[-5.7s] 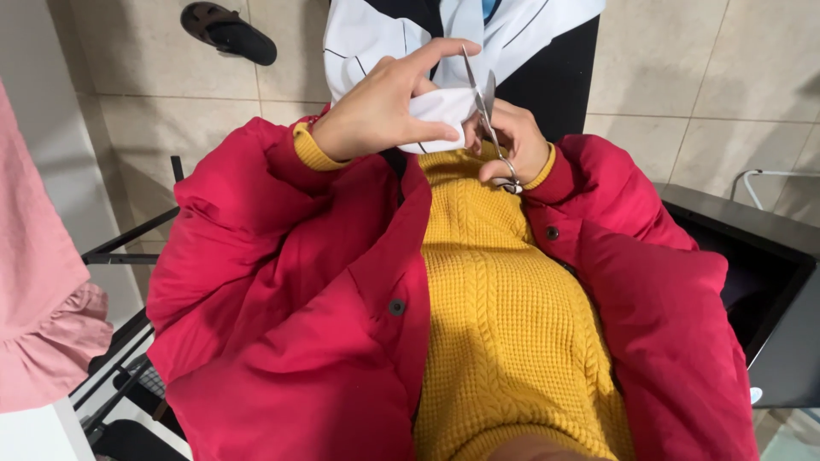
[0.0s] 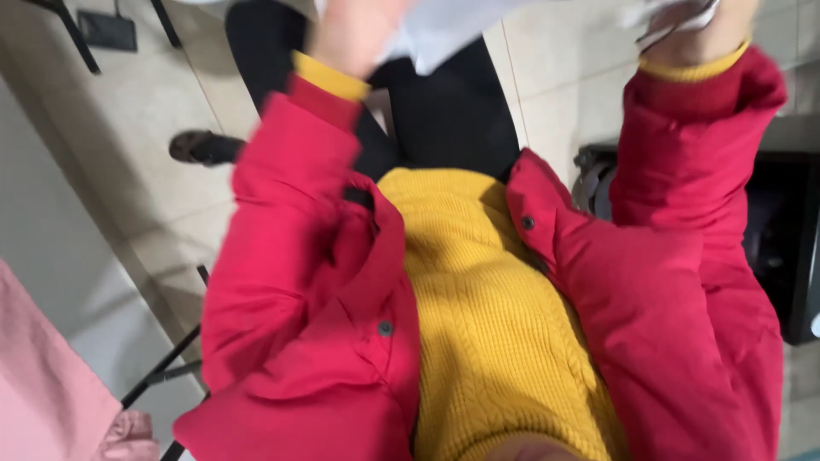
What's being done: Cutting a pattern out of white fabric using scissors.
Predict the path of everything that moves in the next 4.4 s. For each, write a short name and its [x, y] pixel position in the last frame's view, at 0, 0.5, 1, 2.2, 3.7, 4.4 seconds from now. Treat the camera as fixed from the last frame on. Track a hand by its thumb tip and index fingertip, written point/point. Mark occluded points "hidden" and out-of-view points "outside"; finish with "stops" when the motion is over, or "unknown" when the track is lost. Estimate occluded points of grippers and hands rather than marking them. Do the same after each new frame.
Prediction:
metal scissors: hidden hidden [587, 85] [478, 163] [469, 147] [469, 148]
white fabric with blue printed pattern: hidden hidden [455, 29] [444, 97] [439, 85] [439, 87]

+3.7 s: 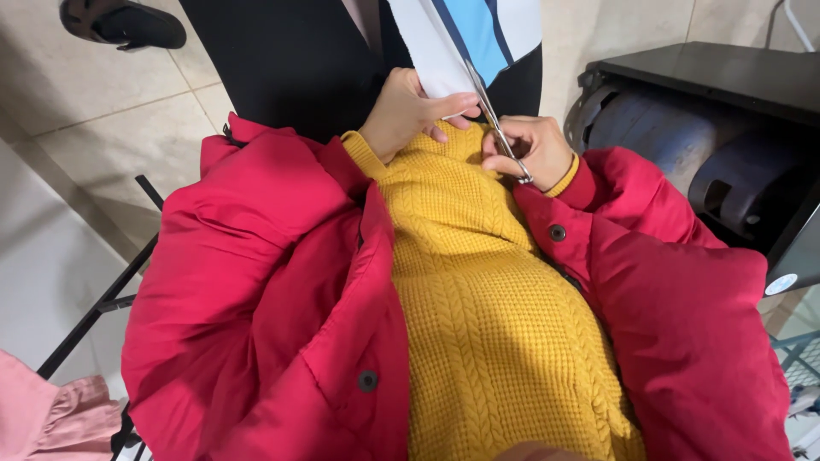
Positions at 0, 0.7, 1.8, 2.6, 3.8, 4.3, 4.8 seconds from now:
metal scissors: [495, 124] [493, 122] [570, 97] [501, 122] [497, 115] [494, 100] [499, 103]
white fabric with blue printed pattern: [466, 38] [465, 40] [464, 51] [468, 55] stops
left hand: [470, 96]/[473, 94] [467, 95]/[470, 92] [458, 84]/[445, 93] [464, 85]/[454, 99] [467, 87]/[461, 98] [467, 89]/[460, 99] [457, 78]/[443, 103]
right hand: [482, 167]/[493, 157] [482, 162]/[497, 154] [546, 110]/[556, 87] [494, 160]/[503, 148] [484, 151]/[500, 146] [483, 140]/[499, 137] [485, 140]/[505, 138]

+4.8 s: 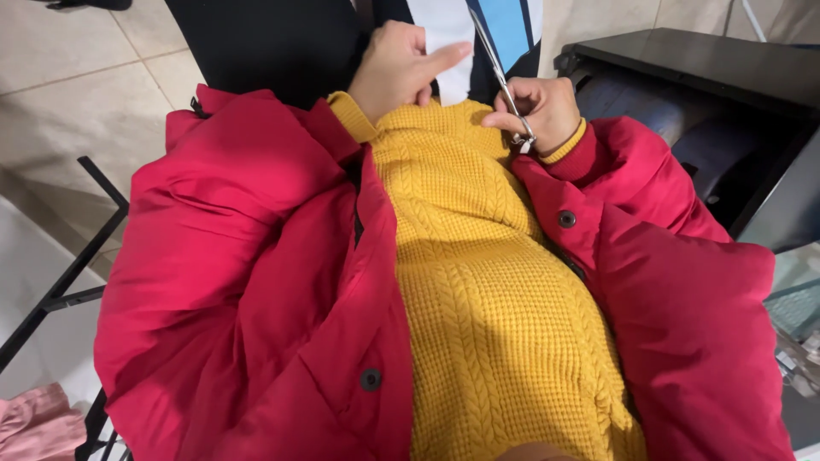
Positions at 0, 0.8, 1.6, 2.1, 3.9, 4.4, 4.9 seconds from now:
metal scissors: [501, 82] [500, 62] [499, 63] [491, 50] [590, 67] [553, 119] [519, 105]
white fabric with blue printed pattern: [471, 31] [469, 29] [469, 31] [465, 25] [487, 16] [500, 39] [499, 31]
left hand: [465, 52]/[446, 78] [463, 59]/[442, 79] [462, 59]/[428, 83] [464, 62]/[448, 80] [445, 63]/[462, 56] [437, 48]/[479, 24] [472, 92]/[496, 76]
right hand: [485, 121]/[505, 120] [480, 94]/[495, 97] [478, 98]/[500, 98] [467, 75]/[489, 78] [582, 78]/[583, 68] [539, 157]/[543, 128] [512, 147]/[514, 129]

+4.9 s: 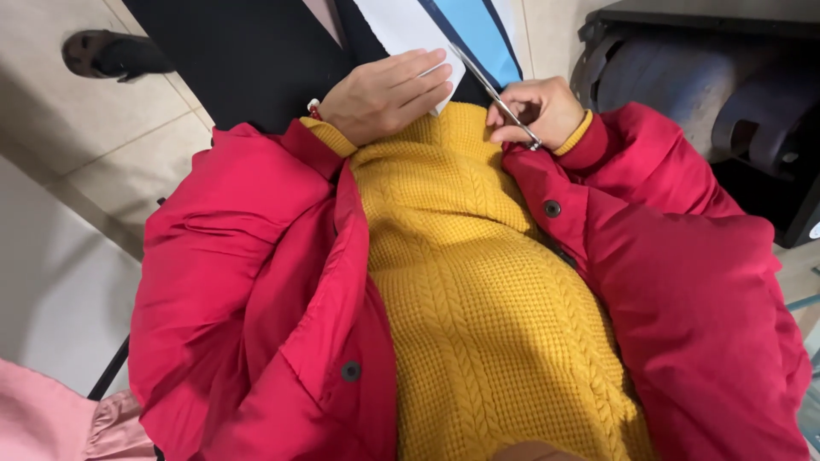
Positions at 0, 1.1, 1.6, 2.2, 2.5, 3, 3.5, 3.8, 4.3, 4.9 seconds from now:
metal scissors: [495, 97] [493, 87] [484, 68] [484, 67] [485, 66] [487, 66] [486, 63] [478, 52] [480, 51] [473, 41]
white fabric with blue printed pattern: [443, 32] [442, 37] [437, 29] [434, 28] [435, 28] [436, 28] [433, 29] [431, 27] [428, 28] [420, 26]
left hand: [431, 95]/[448, 77] [431, 96]/[450, 78] [434, 103]/[450, 84] [430, 103]/[452, 85] [430, 105]/[452, 86] [432, 107]/[452, 88] [431, 108]/[450, 88] [432, 110]/[450, 92] [433, 109]/[452, 89] [427, 113]/[449, 97]
right hand: [494, 140]/[494, 123] [487, 129]/[496, 118] [478, 114]/[485, 101] [480, 113]/[487, 101] [480, 113]/[486, 102] [481, 111]/[490, 101] [481, 108]/[491, 99] [469, 93]/[487, 83] [469, 89]/[483, 77] [456, 73]/[473, 69]

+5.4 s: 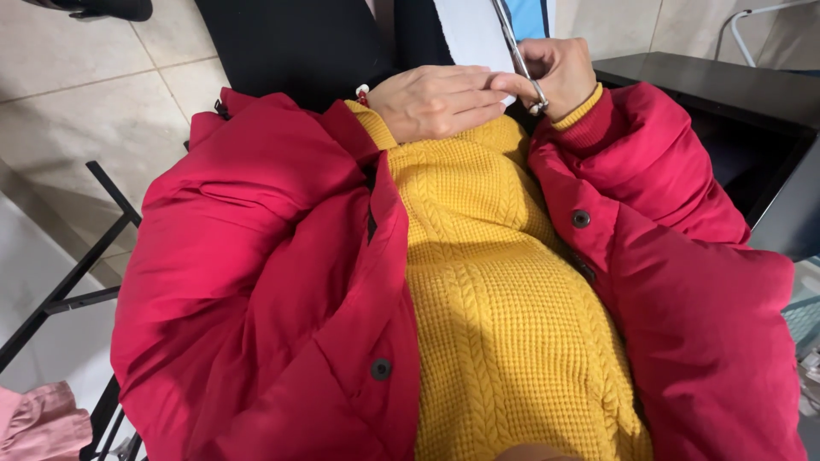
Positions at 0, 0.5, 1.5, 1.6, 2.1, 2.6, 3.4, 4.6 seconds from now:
metal scissors: [516, 56] [518, 47] [518, 39] [516, 37] [515, 21] [519, 22] [594, 63] [515, 78]
white fabric with blue printed pattern: [487, 31] [488, 27] [484, 20] [483, 19] [476, 8] [481, 4] [504, 27] [487, 54]
left hand: [472, 107]/[501, 98] [474, 107]/[503, 98] [475, 104]/[501, 94] [474, 104]/[502, 95] [476, 106]/[504, 94] [476, 102]/[505, 90] [463, 64]/[484, 52] [457, 83]/[479, 68]
right hand: [495, 80]/[517, 82] [495, 70]/[510, 72] [490, 56]/[509, 54] [491, 57]/[513, 56] [480, 33]/[512, 30] [487, 39]/[514, 39] [567, 67]/[588, 61] [498, 114]/[514, 101]

